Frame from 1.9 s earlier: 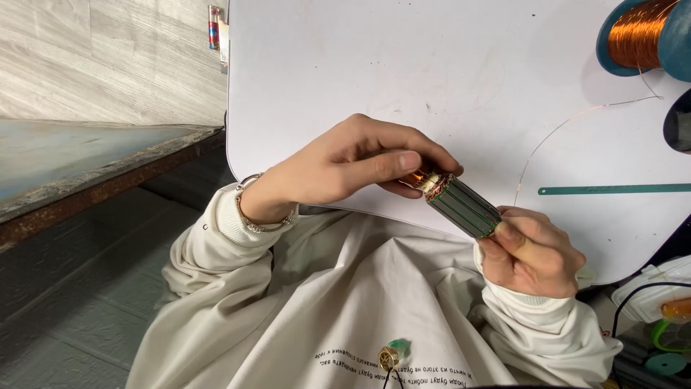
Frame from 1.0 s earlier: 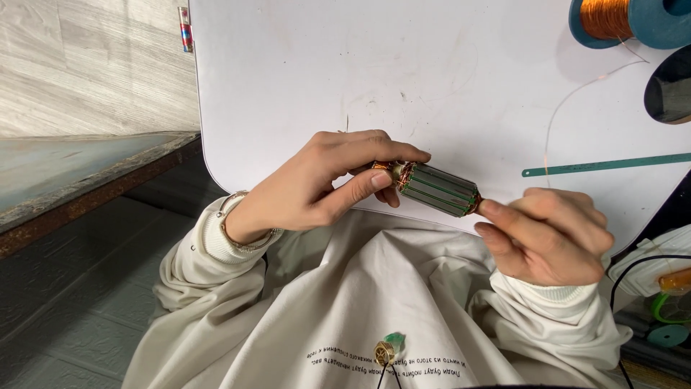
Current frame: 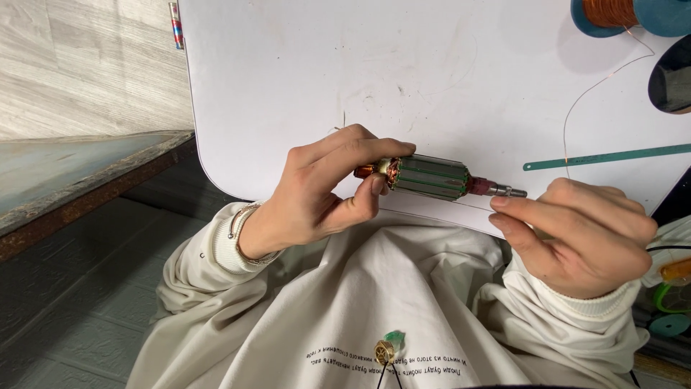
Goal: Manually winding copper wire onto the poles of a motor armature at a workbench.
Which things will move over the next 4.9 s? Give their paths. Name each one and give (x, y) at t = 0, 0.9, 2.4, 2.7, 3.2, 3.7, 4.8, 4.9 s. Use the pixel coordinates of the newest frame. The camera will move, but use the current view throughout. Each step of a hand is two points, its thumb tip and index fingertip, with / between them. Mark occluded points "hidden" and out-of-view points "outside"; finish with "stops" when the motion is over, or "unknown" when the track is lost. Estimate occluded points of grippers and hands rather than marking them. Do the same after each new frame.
green motor armature with metal shaft: (430, 177) (427, 180) (420, 164) (417, 171) (414, 173) (414, 192) (403, 183) (403, 176)
thin copper wire strand: (566, 157) (569, 142) (528, 147) (507, 146) (517, 132) (503, 119) (523, 114) (545, 134)
left hand: (377, 171)/(404, 152) (377, 179)/(400, 159) (380, 169)/(403, 144) (376, 177)/(400, 151) (371, 180)/(394, 155) (371, 197)/(393, 174) (351, 188)/(385, 156) (353, 184)/(384, 152)
right hand: (495, 213)/(504, 195) (496, 178)/(528, 187) (416, 210)/(437, 192) (439, 184)/(449, 194) (442, 186)/(467, 184) (441, 211)/(441, 178) (454, 189)/(464, 145) (478, 181)/(479, 164)

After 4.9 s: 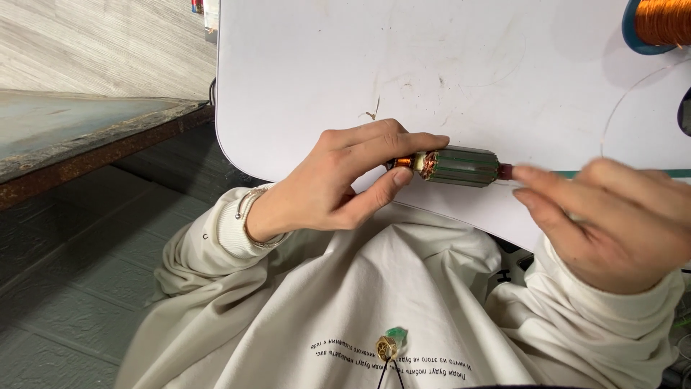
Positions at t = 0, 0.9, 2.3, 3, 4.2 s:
green motor armature with metal shaft: (461, 168) (488, 181) (505, 190) (489, 190) (477, 188)
thin copper wire strand: (602, 140) (550, 149) (571, 155) (567, 162) (566, 160)
left hand: (406, 170)/(441, 141) (432, 200)/(464, 164) (439, 200)/(483, 183) (433, 200)/(443, 190) (420, 186)/(435, 179)
right hand: (521, 182)/(527, 165) (463, 200)/(469, 196) (457, 215)/(460, 207) (449, 228)/(463, 214) (486, 203)/(497, 228)

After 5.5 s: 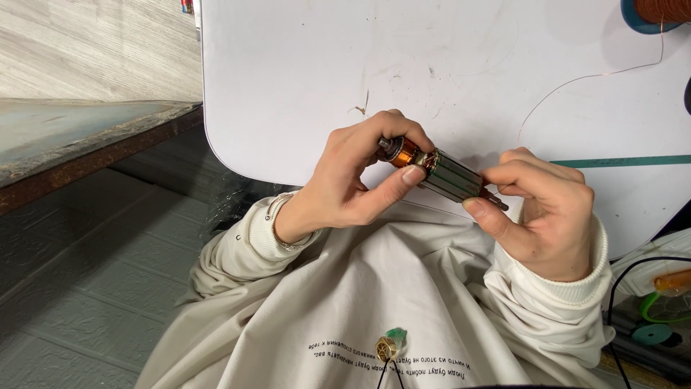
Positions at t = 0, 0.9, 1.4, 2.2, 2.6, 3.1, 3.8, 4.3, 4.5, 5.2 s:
green motor armature with metal shaft: (449, 176) (442, 182) (441, 182) (438, 182) (440, 185) (437, 194) (436, 205) (441, 156) (436, 132) (427, 125)
thin copper wire strand: (529, 117) (534, 112) (536, 111) (539, 105) (544, 108) (569, 123) (530, 87) (576, 100) (597, 105) (613, 142)
left hand: (420, 167)/(424, 150) (411, 189)/(441, 163) (410, 176)/(449, 164) (435, 199)/(446, 181) (448, 199)/(458, 187) (448, 210)/(455, 197) (447, 234)/(464, 201) (462, 181)/(480, 138) (460, 156)/(474, 115) (450, 145)/(453, 118)
right hand: (470, 195)/(484, 189) (468, 193)/(482, 188) (470, 192)/(482, 184) (464, 193)/(484, 187) (467, 197)/(483, 190) (500, 191)/(509, 197) (478, 172)/(476, 167) (475, 167)/(472, 160) (465, 180)/(467, 184) (483, 191)/(479, 195)

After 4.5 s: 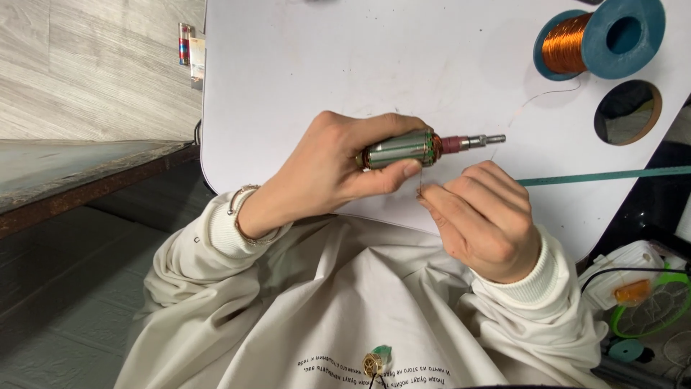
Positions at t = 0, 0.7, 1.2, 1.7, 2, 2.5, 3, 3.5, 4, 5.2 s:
green motor armature with metal shaft: (399, 150) (393, 146) (385, 166) (371, 166) (392, 179) (401, 184) (416, 183) (416, 188) (412, 178) (388, 154)
thin copper wire strand: (507, 125) (522, 151) (543, 134) (544, 187) (505, 124) (505, 124) (505, 124) (505, 124) (522, 151) (486, 103)
left hand: (418, 166)/(428, 137) (411, 159)/(413, 141) (404, 182)/(410, 164) (388, 182)/(391, 163) (405, 198)/(409, 170) (404, 203)/(415, 182) (357, 192)/(418, 159) (366, 194)/(416, 165) (368, 185)/(409, 157) (356, 162)/(384, 141)
right hand: (426, 189)/(429, 193) (441, 197)/(439, 201) (486, 164)/(485, 174) (591, 195)/(570, 169) (466, 216)/(495, 151) (428, 192)/(424, 166) (442, 192)/(443, 164) (443, 193)/(450, 164) (485, 181)/(496, 184) (495, 181)/(521, 135)

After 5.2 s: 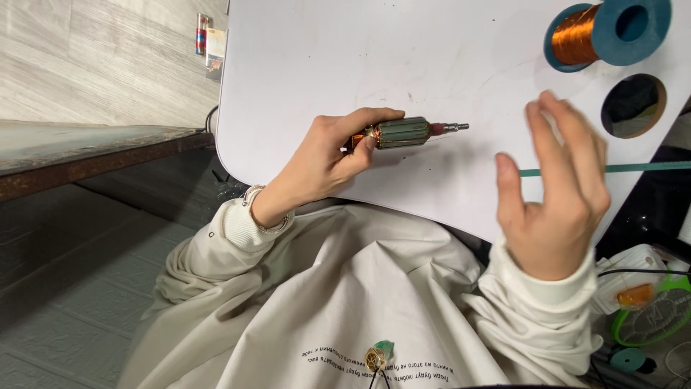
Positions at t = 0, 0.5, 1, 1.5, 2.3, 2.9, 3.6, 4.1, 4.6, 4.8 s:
green motor armature with metal shaft: (403, 132) (430, 194) (435, 204) (441, 232) (402, 199) (400, 193) (382, 198) (385, 217) (387, 205) (388, 204)
left hand: (371, 138)/(399, 120) (396, 206)/(424, 178) (425, 231)/(450, 197) (437, 254)/(467, 231) (395, 219)/(412, 190) (403, 214)/(402, 188) (386, 198)/(395, 207) (394, 229)/(398, 220) (398, 222)/(398, 204) (399, 222)/(398, 201)
right hand: (507, 152)/(532, 110) (425, 193)/(426, 195) (427, 201)/(428, 208) (439, 231)/(433, 250) (423, 201)/(426, 184) (420, 199)/(429, 190) (463, 194)/(462, 187) (463, 202)/(452, 174) (442, 237)/(445, 237) (424, 237)/(431, 221)

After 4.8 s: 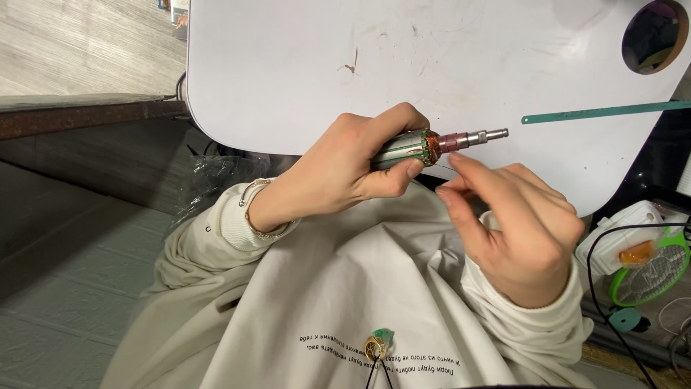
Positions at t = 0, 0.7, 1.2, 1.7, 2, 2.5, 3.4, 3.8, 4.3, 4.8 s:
green motor armature with metal shaft: (406, 148) (409, 146) (401, 145) (404, 152) (398, 168) (393, 179) (402, 118) (359, 102) (229, 43) (253, 86)
thin copper wire strand: hidden (525, 91) (530, 74) (515, 80) (508, 77) (502, 76) (536, 78) (476, 23) outside outside
left hand: (422, 165)/(416, 146) (419, 158)/(421, 144) (413, 153)/(424, 151) (418, 160)/(422, 162) (415, 180)/(416, 177) (401, 193)/(391, 185) (420, 129)/(397, 119) (369, 115)/(367, 96) (242, 48)/(234, 38) (268, 97)/(249, 72)
right hand: (452, 182)/(460, 163) (442, 172)/(438, 180) (445, 153)/(439, 156) (439, 150)/(439, 154) (445, 154)/(440, 162) (416, 137)/(426, 143) (443, 127)/(439, 134) (498, 84)/(498, 63) outside outside

